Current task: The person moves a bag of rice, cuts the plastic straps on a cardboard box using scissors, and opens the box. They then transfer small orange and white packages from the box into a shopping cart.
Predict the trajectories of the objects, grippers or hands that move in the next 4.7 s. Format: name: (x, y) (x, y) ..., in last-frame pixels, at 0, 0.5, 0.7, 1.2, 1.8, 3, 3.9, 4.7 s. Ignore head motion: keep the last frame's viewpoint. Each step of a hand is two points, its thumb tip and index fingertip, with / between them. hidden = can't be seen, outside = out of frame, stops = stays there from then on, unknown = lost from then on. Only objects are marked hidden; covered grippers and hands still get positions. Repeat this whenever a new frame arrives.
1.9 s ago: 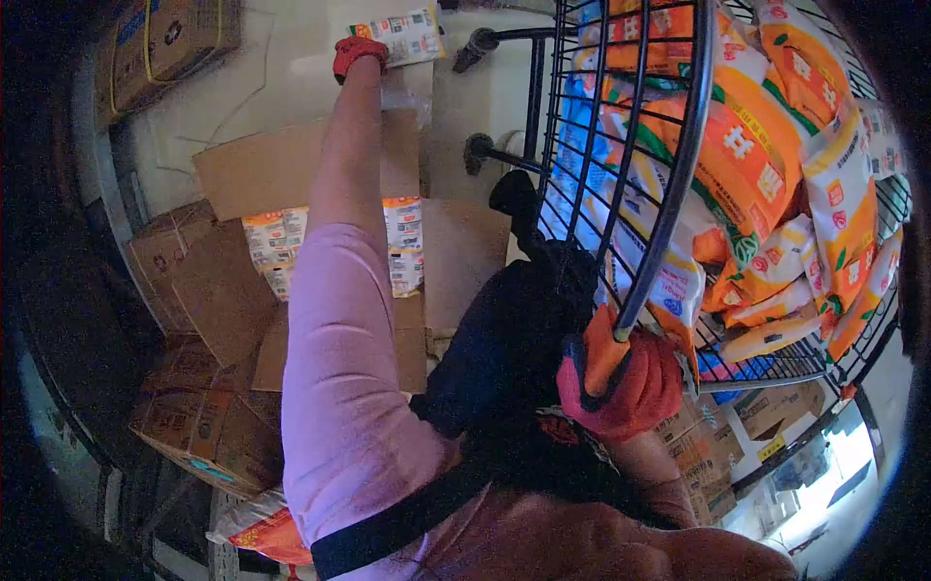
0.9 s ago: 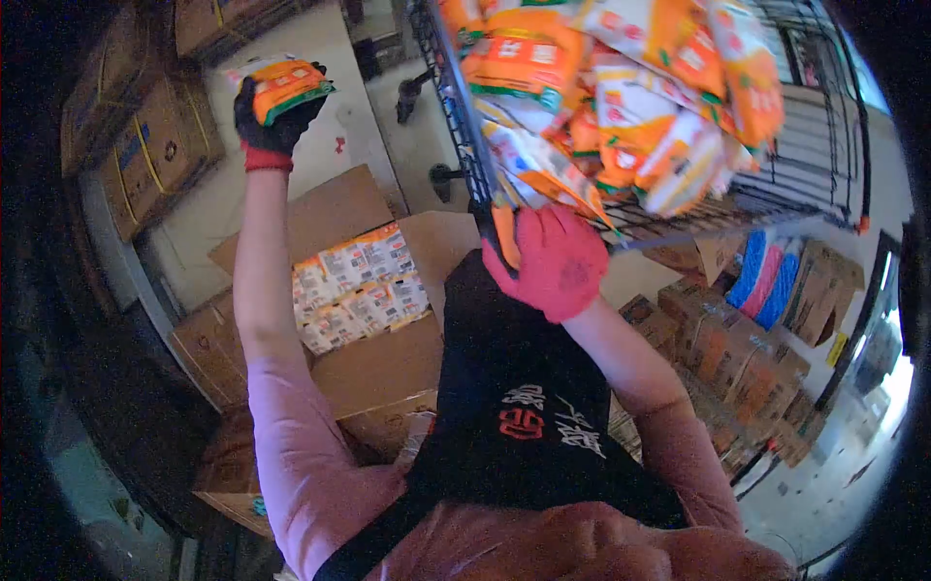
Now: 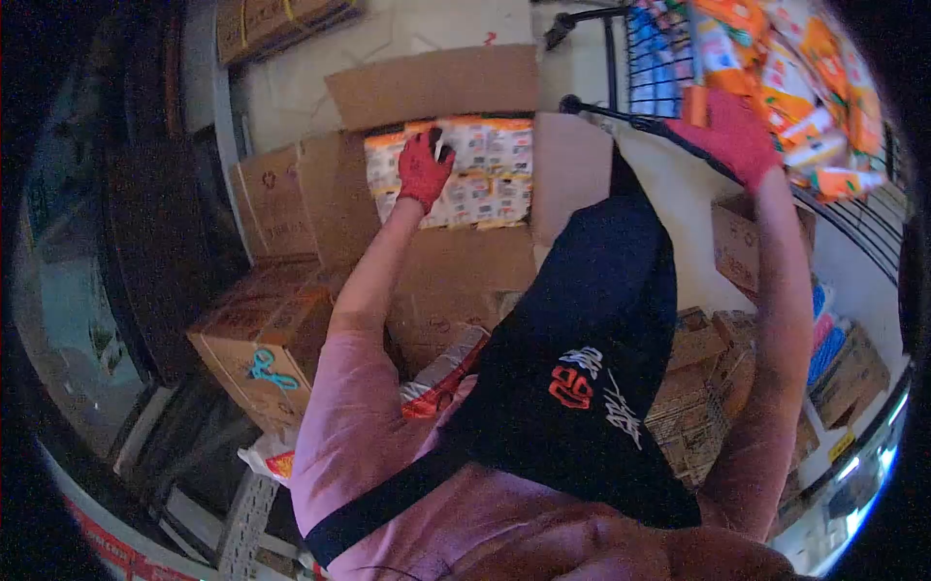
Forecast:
bunch of orange and white packets: (426, 138) (426, 138) (426, 138) (422, 143) (430, 148) (458, 163) (505, 158) (724, 6)
left hand: (453, 149)/(436, 130) (443, 145)/(395, 151) (448, 145)/(406, 148) (416, 115)/(383, 134) (437, 143)/(413, 135) (463, 164)/(458, 152) (507, 152)/(493, 140) outside
right hand: (676, 126)/(702, 111) (676, 117)/(700, 99) (678, 116)/(702, 97) (680, 121)/(702, 96) (674, 119)/(699, 99) (687, 121)/(711, 100) (678, 115)/(707, 102) (701, 119)/(713, 116)

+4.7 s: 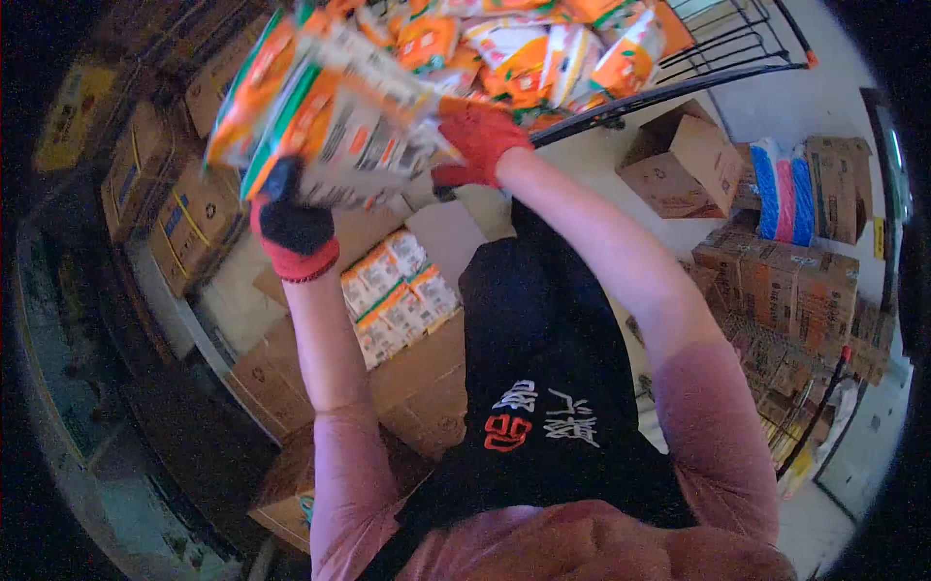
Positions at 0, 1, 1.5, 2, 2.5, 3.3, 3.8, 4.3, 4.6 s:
bunch of orange and white packets: hidden (371, 334) (371, 334) (371, 331) (390, 319) (396, 322) (397, 320) (400, 318) (391, 318)
left hand: (278, 172)/(271, 138) (347, 324)/(322, 311) (339, 316)/(319, 295) (380, 349)/(372, 333) (364, 301)/(347, 316) (385, 307)/(367, 308) (399, 305)/(380, 293) (406, 320)/(382, 302) (393, 324)/(365, 310)
right hand: (438, 168)/(458, 150) (435, 168)/(449, 136) (470, 139)/(482, 113) (467, 143)/(481, 119) (468, 148)/(484, 126) (465, 155)/(485, 136) (457, 160)/(479, 142) (444, 156)/(468, 141) (424, 167)/(448, 143)

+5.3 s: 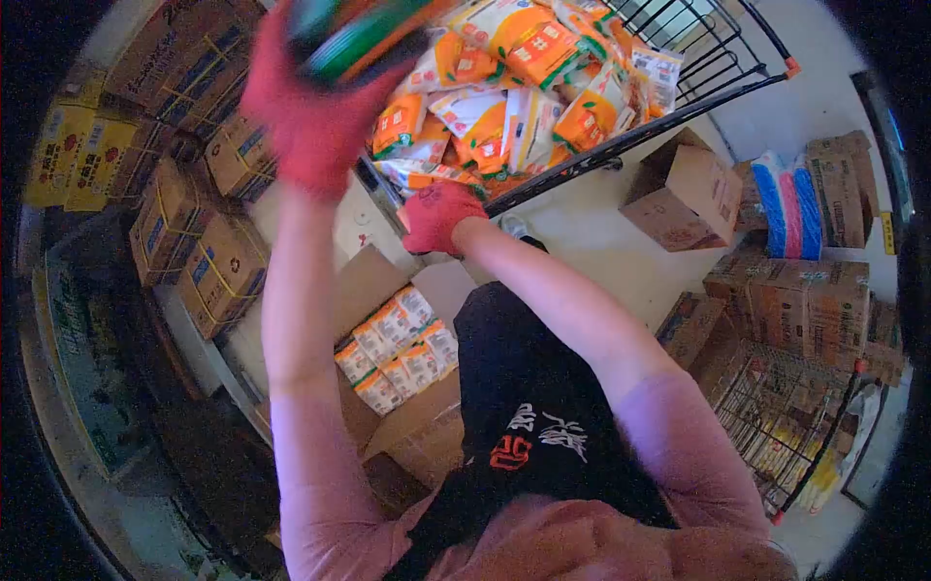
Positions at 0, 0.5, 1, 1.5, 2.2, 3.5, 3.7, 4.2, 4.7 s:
left hand: (381, 64)/(309, 30) (338, 248)/(307, 237) (375, 356)/(353, 357) (360, 333)/(359, 329) (396, 326)/(367, 335) (360, 306)/(345, 307) (429, 344)/(405, 339) (433, 321)/(416, 334) (428, 319)/(422, 326)
right hand: (418, 238)/(427, 222) (411, 243)/(427, 219) (426, 223)/(436, 192) (432, 222)/(443, 196) (407, 240)/(417, 221) (416, 245)/(431, 216) (420, 243)/(434, 213) (421, 241)/(437, 217) (423, 245)/(429, 221)

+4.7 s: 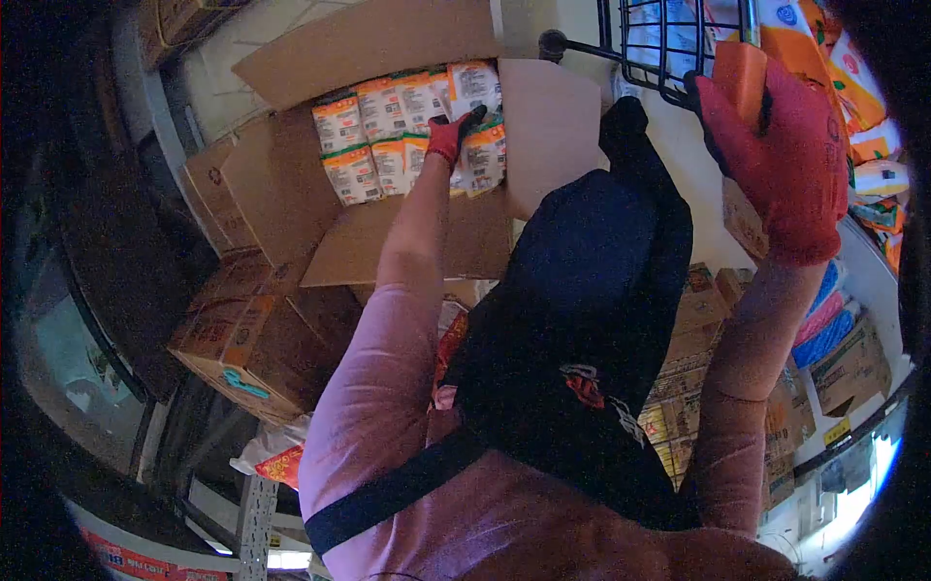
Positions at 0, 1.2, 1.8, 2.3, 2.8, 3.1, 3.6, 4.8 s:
bunch of orange and white packets: (480, 148) (441, 169) hidden hidden hidden hidden hidden hidden
left hand: (476, 115)/(457, 115) (420, 140)/(429, 136) unknown
right hand: (701, 91)/(738, 71) (715, 107)/(753, 101) (752, 133)/(756, 122) (749, 131)/(756, 112) (708, 86)/(753, 82) (732, 81)/(773, 63) (729, 93)/(767, 72) (745, 98)/(787, 69)

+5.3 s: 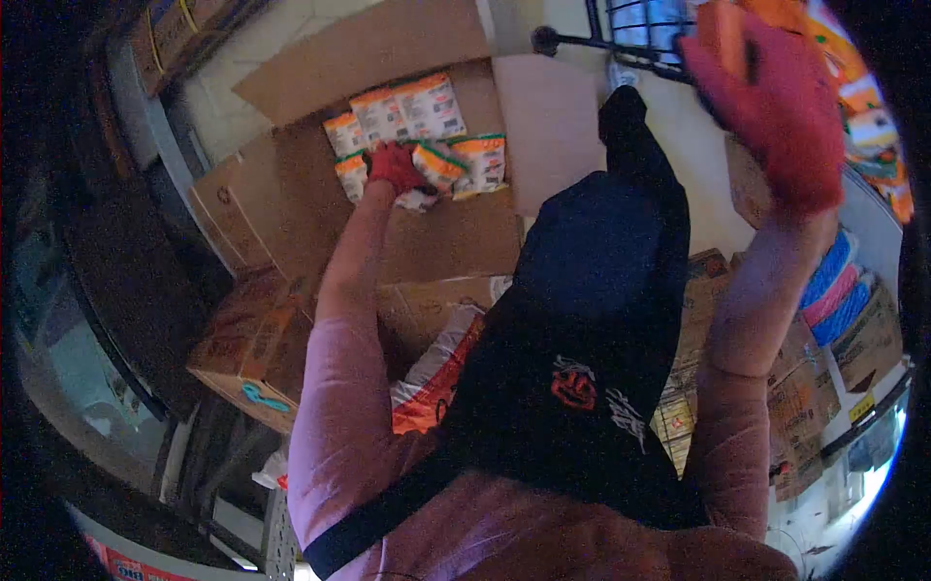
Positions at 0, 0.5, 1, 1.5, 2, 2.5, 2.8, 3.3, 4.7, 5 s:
bunch of orange and white packets: (433, 168) (422, 113) hidden hidden hidden hidden hidden hidden hidden hidden
bunch of orange and white packets: hidden (448, 182) (448, 182) (448, 182) (432, 175) (414, 173) (476, 159) (486, 155) hidden hidden
left hand: (427, 188)/(412, 151) (446, 164)/(374, 107) unknown
right hand: (706, 62)/(731, 38) (702, 64)/(732, 60) (693, 102)/(735, 59) (695, 59)/(736, 28) (714, 63)/(757, 28) (714, 65)/(746, 32) (713, 65)/(743, 36) (693, 74)/(730, 59) unknown

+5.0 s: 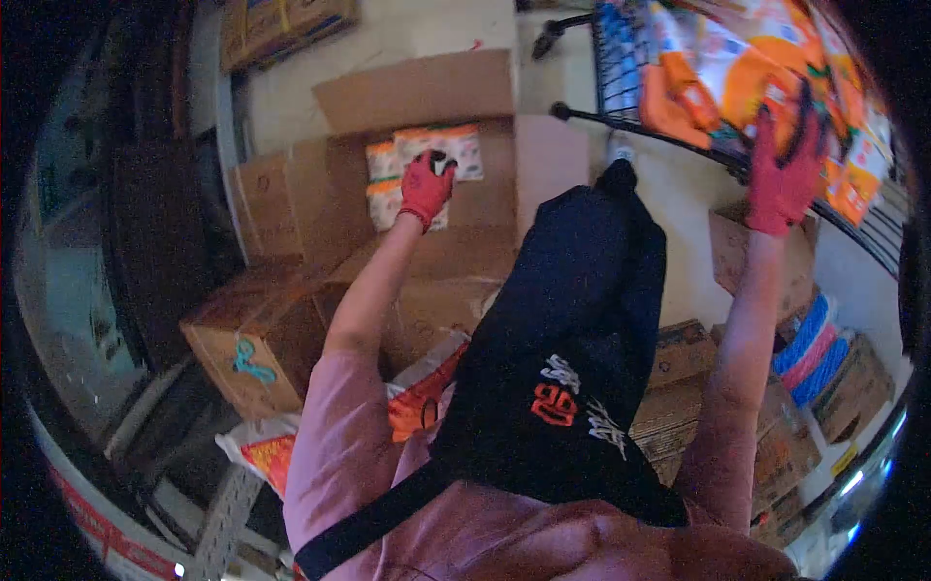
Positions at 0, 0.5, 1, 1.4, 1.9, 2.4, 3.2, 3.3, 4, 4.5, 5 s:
bunch of orange and white packets: (455, 151) (455, 151) (464, 154) (468, 162) (485, 163) (454, 148) hidden hidden hidden hidden hidden
orange and white packet: (384, 205) (384, 205) (384, 205) (384, 205) (384, 205) (384, 205) (384, 205) (384, 205) (384, 205) (394, 205) (431, 202)
left hand: (453, 169)/(437, 154) (419, 152)/(381, 144) (443, 139)/(406, 127) (465, 163)/(432, 130) (494, 163)/(468, 160) (472, 158)/(437, 129) (533, 33)/outside (423, 113)/(397, 87) (403, 203)/(379, 172) (398, 225)/(392, 214) (438, 206)/(439, 167)
right hand: (760, 108)/(804, 90) (781, 130)/(829, 141) (788, 126)/(823, 121) (783, 133)/(815, 125) (769, 118)/(805, 129) (759, 124)/(802, 130) (770, 122)/(798, 125) (768, 117)/(798, 127) (784, 125)/(812, 113) unknown

